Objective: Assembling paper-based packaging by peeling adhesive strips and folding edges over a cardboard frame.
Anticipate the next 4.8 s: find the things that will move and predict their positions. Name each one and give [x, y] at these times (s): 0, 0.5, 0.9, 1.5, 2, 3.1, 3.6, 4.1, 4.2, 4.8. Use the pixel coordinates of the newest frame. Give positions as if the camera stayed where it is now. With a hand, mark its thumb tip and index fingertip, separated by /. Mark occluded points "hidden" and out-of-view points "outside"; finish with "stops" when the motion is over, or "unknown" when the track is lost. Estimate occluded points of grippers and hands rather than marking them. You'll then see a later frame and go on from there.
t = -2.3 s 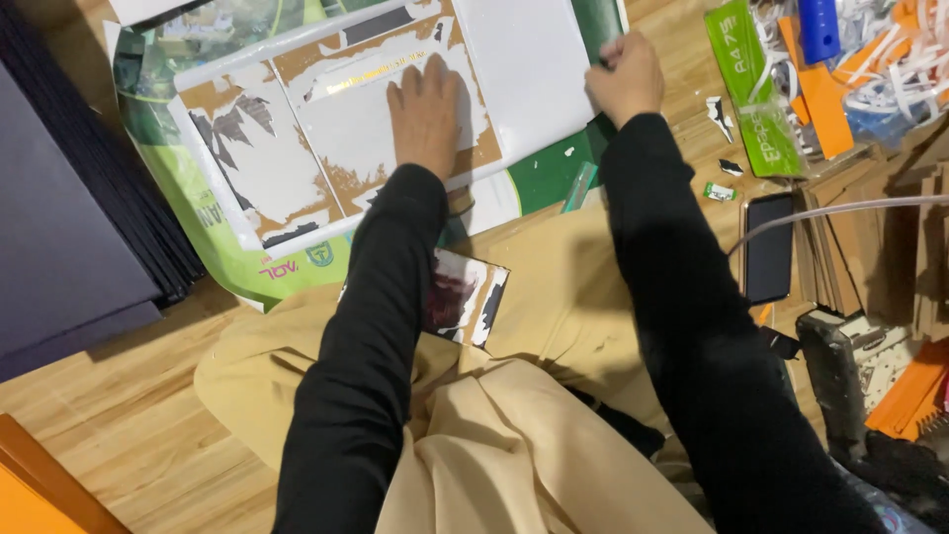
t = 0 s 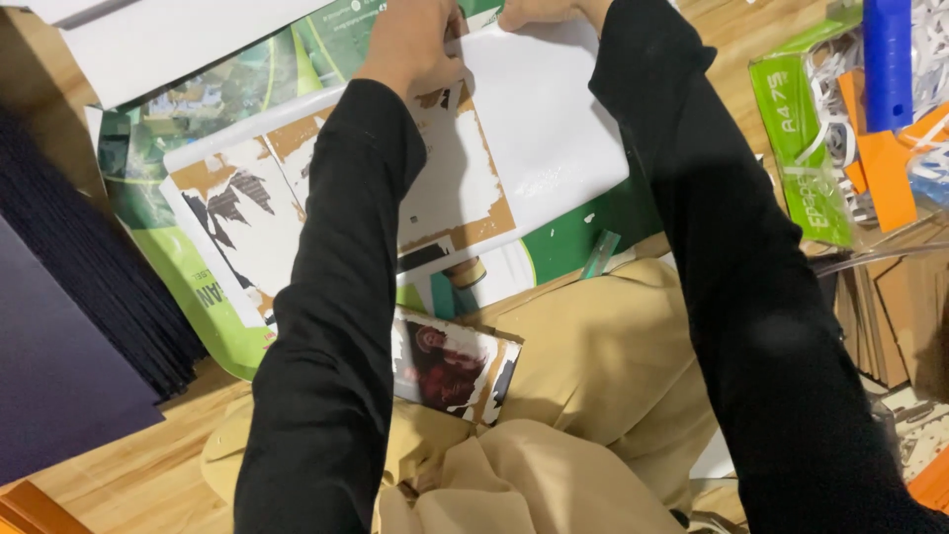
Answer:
cardboard panel with red couple photo: [442, 366] [442, 366] [442, 366] [442, 366] [442, 366] [442, 316] [449, 263] [500, 249] [512, 239] [527, 219]
white cover paper sheet with cardboard panels: [403, 171] [410, 174] [424, 175] [446, 213] [429, 216] [439, 281] stops
left hand: [449, 71]/[454, 42] [432, 78]/[436, 53] [467, 87]/[479, 47] [534, 234]/[526, 185] [521, 232]/[519, 190] [367, 334]/[351, 306] [348, 314]/[370, 307] [382, 236]/[410, 242] [391, 223]/[416, 239] [491, 243]/[482, 210]

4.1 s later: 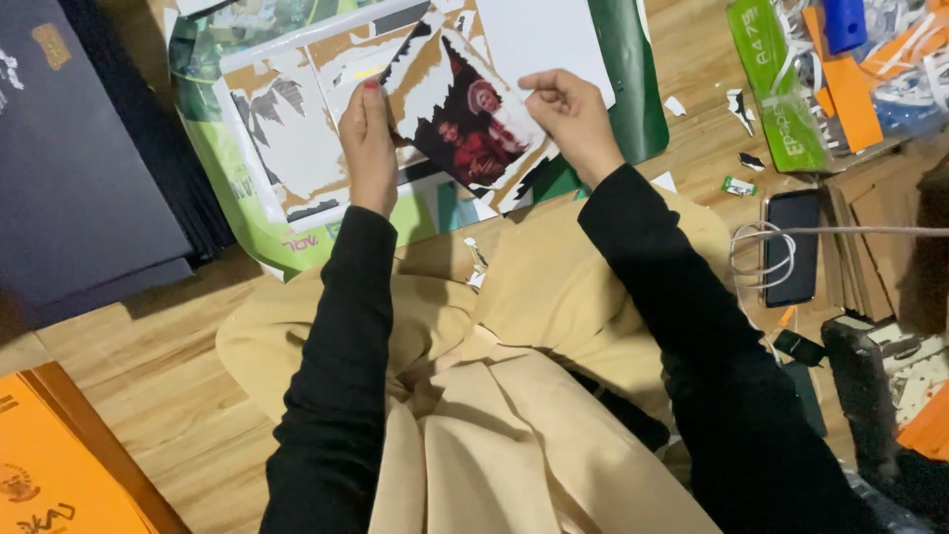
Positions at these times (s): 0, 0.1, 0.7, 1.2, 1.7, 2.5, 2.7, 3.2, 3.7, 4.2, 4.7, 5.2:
cardboard panel with red couple photo: [467, 116] [477, 107] [490, 95] [493, 75] [527, 82] [510, 71] [530, 141] [541, 128] [521, 206] [508, 292] [515, 295] [518, 226]
left hand: [367, 88]/[392, 106] [374, 73]/[396, 102] [458, 103]/[455, 89] [455, 61]/[459, 59] [515, 118]/[510, 121] [389, 82]/[391, 38] [471, 113]/[467, 74] [489, 184]/[507, 183] [467, 274]/[491, 274] [451, 346]/[475, 344] [454, 339]/[472, 324] [482, 193]/[477, 175]
right hand: [533, 107]/[521, 86] [540, 97]/[528, 85] [533, 91]/[513, 98] [540, 81]/[540, 79] [592, 27]/[567, 24] [575, 78]/[557, 54] [567, 95]/[544, 95] [620, 49]/outside [607, 137]/[570, 162] [627, 231]/[582, 230] [600, 245]/[593, 182] [556, 190]/[547, 181]

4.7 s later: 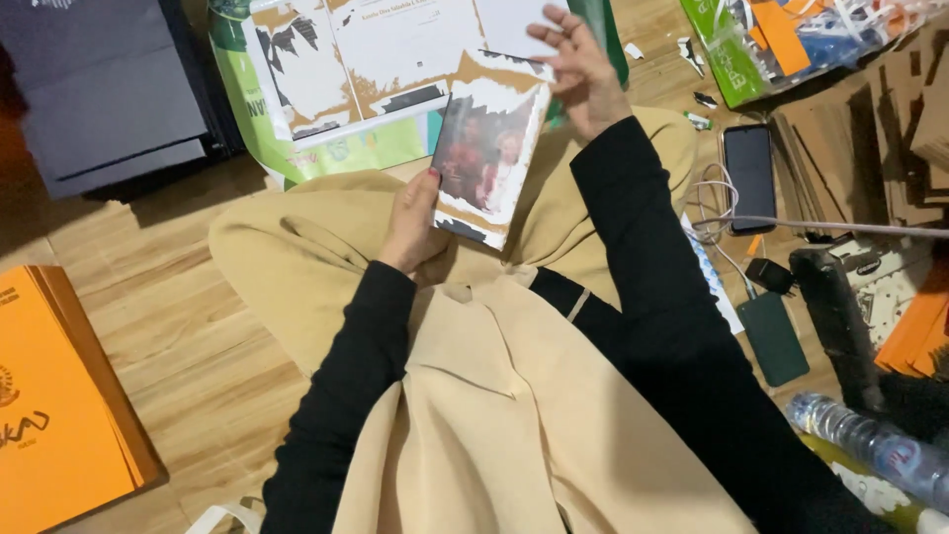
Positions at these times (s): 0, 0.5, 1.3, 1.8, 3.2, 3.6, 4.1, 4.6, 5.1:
cardboard panel with red couple photo: [488, 148] [491, 71] outside outside stops
left hand: [432, 178]/[449, 174] [459, 19]/[456, 5] [491, 17]/outside [486, 28]/outside [487, 31]/outside stops
right hand: [555, 68]/[549, 13] [523, 47]/[515, 39] [553, 1]/outside [546, 8]/outside stops

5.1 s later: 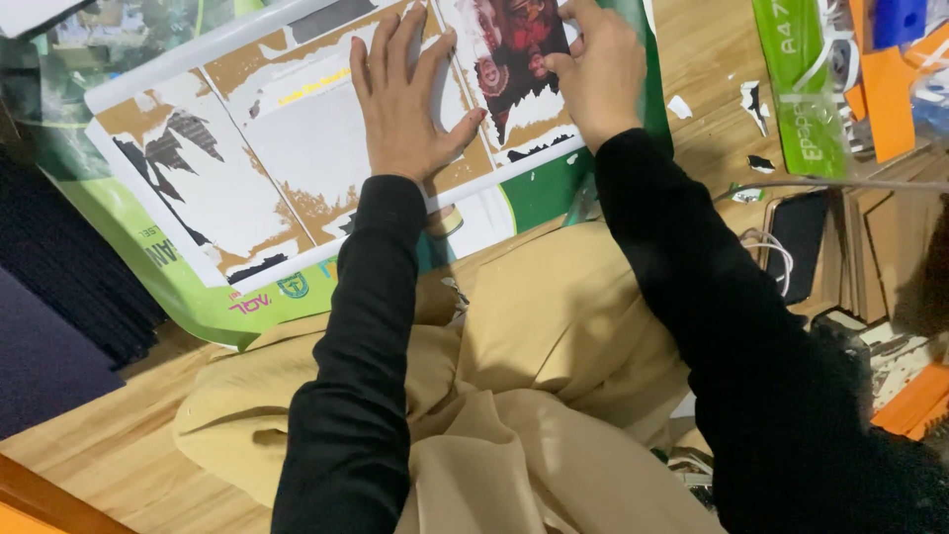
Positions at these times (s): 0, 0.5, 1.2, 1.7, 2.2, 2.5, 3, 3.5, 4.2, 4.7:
right hand: [557, 60]/[563, 18] [594, 37]/[583, 15] [570, 62]/[581, 53] stops

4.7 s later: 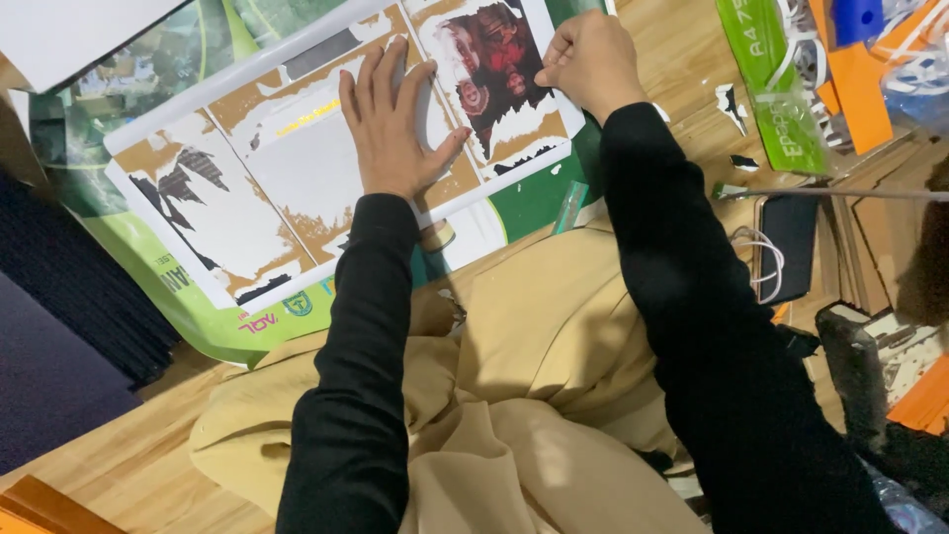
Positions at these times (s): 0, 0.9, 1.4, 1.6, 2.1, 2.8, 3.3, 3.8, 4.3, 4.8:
cardboard panel with red couple photo: [488, 67] [481, 76] [476, 98] [456, 116] stops
left hand: [467, 126]/[434, 70] [408, 119]/[392, 75] [291, 274]/[241, 230] [288, 278]/[245, 232] [300, 266]/[247, 226] [270, 256]/[244, 223] [272, 246]/[247, 220] stops
right hand: [548, 80]/[554, 68] [531, 95]/[509, 69] [456, 171]/[467, 144] [365, 248]/[358, 218] [298, 283]/[285, 259] [301, 277]/[276, 261] [301, 266]/[289, 246] stops

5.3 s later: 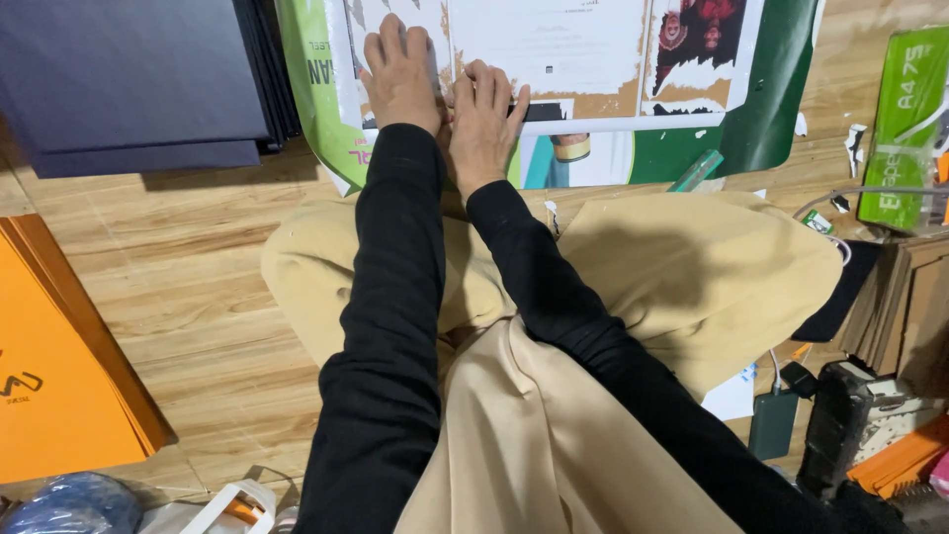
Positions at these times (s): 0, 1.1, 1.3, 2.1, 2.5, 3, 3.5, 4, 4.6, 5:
left hand: [421, 88]/[421, 45] [451, 101]/[423, 48] [440, 84]/[418, 39] [430, 91]/[416, 35] [426, 90]/[415, 35] [428, 93]/[414, 35] [426, 95]/[412, 37] [457, 121]/[428, 43] [464, 118]/[420, 30] [464, 125]/[420, 37]
right hand: [455, 107]/[460, 88] [471, 117]/[472, 85] [460, 99]/[461, 79] [454, 96]/[459, 82] [455, 98]/[458, 82] [455, 99]/[457, 83] [452, 102]/[457, 85] [538, 109]/[537, 89] [532, 56]/[567, 0] [535, 55]/[571, 0]

